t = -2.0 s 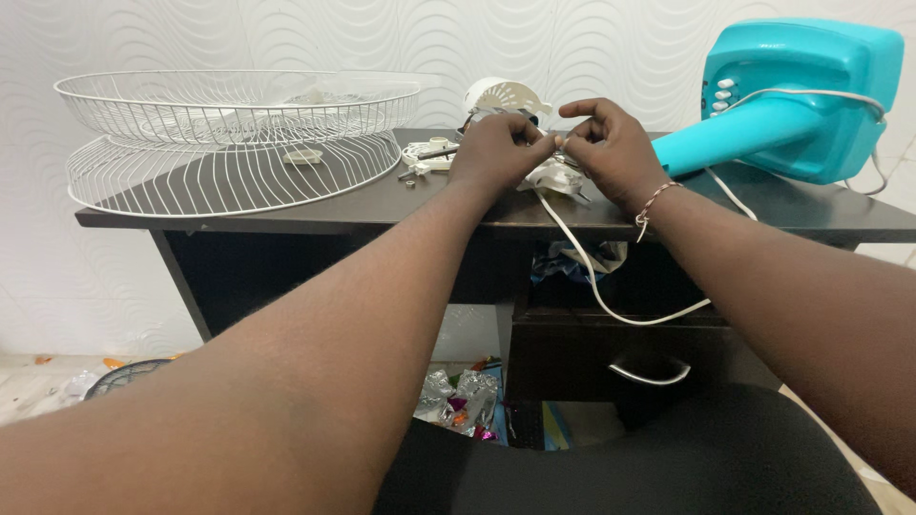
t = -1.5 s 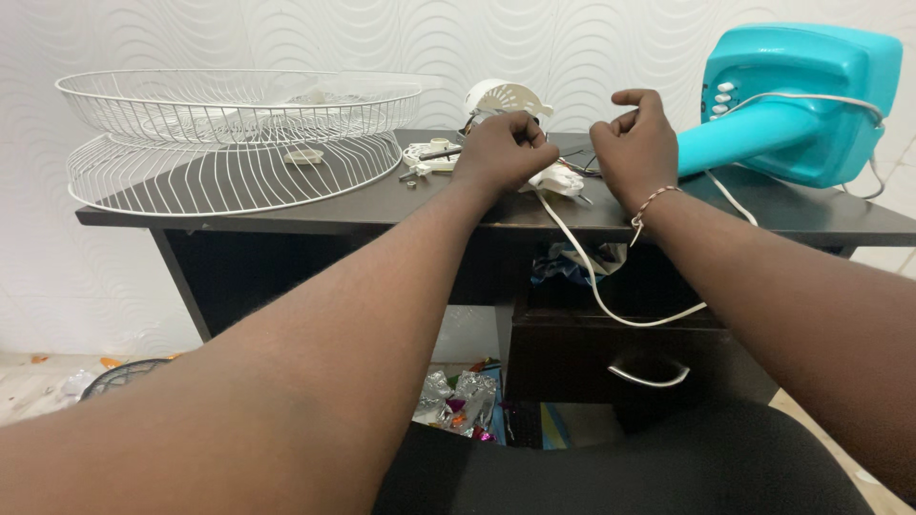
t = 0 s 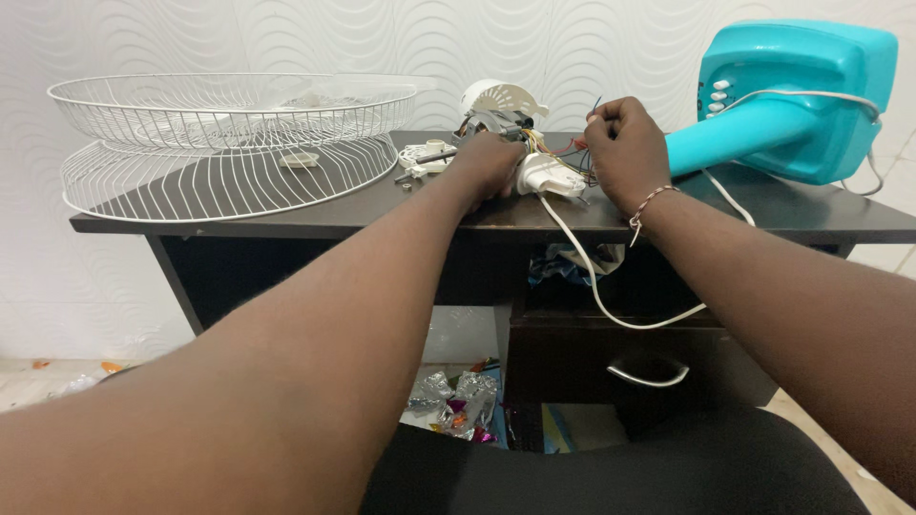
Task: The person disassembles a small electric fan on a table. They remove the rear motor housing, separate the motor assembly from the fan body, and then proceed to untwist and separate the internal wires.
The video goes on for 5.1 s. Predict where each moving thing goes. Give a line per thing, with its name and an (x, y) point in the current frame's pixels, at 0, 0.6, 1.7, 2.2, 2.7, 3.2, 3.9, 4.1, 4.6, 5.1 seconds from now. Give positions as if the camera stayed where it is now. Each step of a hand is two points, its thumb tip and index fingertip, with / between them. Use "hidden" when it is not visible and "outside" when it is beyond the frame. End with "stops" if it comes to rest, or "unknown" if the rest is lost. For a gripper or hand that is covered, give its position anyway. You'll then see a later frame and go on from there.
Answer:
left hand: (519, 150)/(508, 182) (538, 146)/(525, 162) (513, 154)/(513, 169) (529, 141)/(519, 163) (515, 116)/(517, 139) (540, 123)/(533, 135) (541, 122)/(531, 127) (551, 125)/(537, 136) (542, 130)/(540, 120) (545, 125)/(539, 119)
right hand: (593, 118)/(598, 119) (587, 121)/(591, 121) (581, 123)/(586, 124) (584, 125)/(587, 126) (564, 132)/(571, 127) (555, 135)/(562, 131) (568, 123)/(573, 115) (565, 127)/(565, 114) (550, 136)/(556, 130) (553, 138)/(551, 132)

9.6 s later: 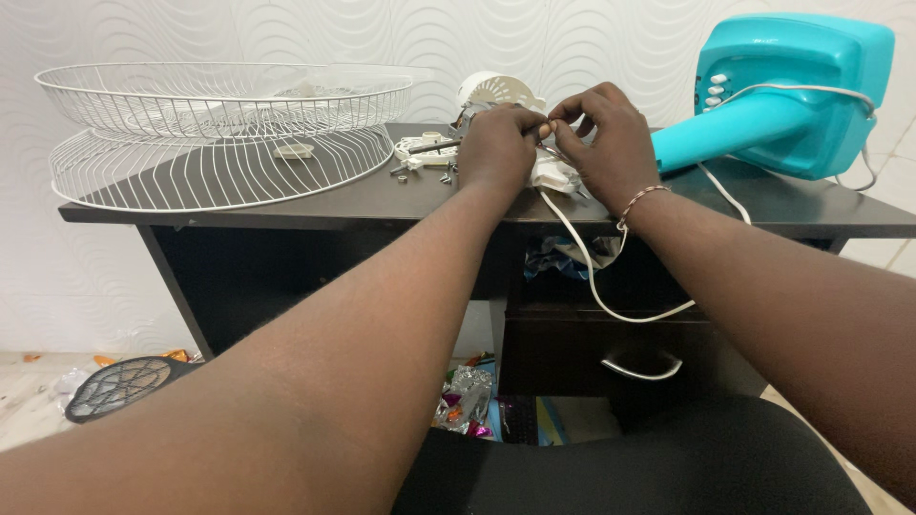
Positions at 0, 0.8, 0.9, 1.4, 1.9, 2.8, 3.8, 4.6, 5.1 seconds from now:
right hand: (556, 128)/(558, 121) (556, 129)/(569, 128) (556, 130)/(568, 129) (556, 128)/(566, 123) (559, 124)/(559, 122) (555, 128)/(558, 130) (574, 120)/(560, 133) (560, 134)/(564, 139) (563, 120)/(560, 130)

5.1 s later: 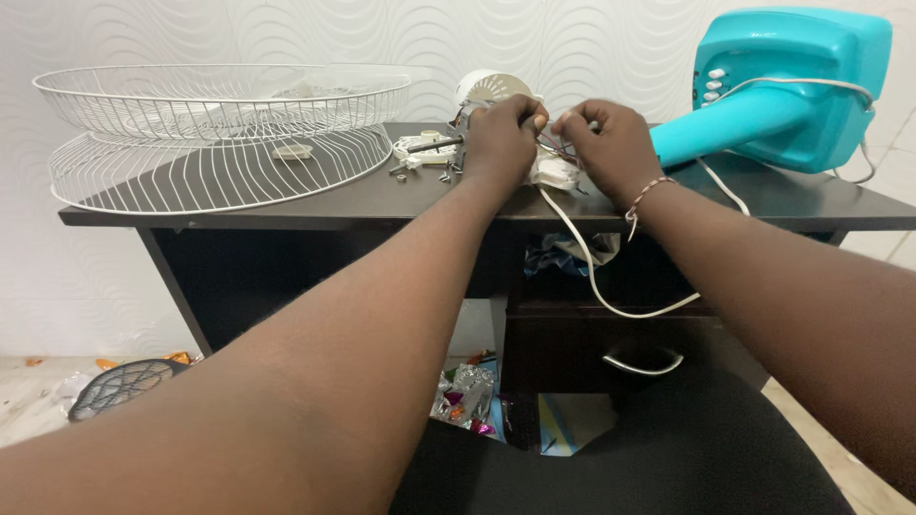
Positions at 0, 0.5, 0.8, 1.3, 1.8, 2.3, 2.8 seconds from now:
right hand: (562, 117)/(559, 128) (568, 124)/(561, 143) (560, 124)/(562, 137) (554, 134)/(571, 128) (577, 117)/(571, 136) (566, 125)/(571, 140) (564, 127)/(561, 145)

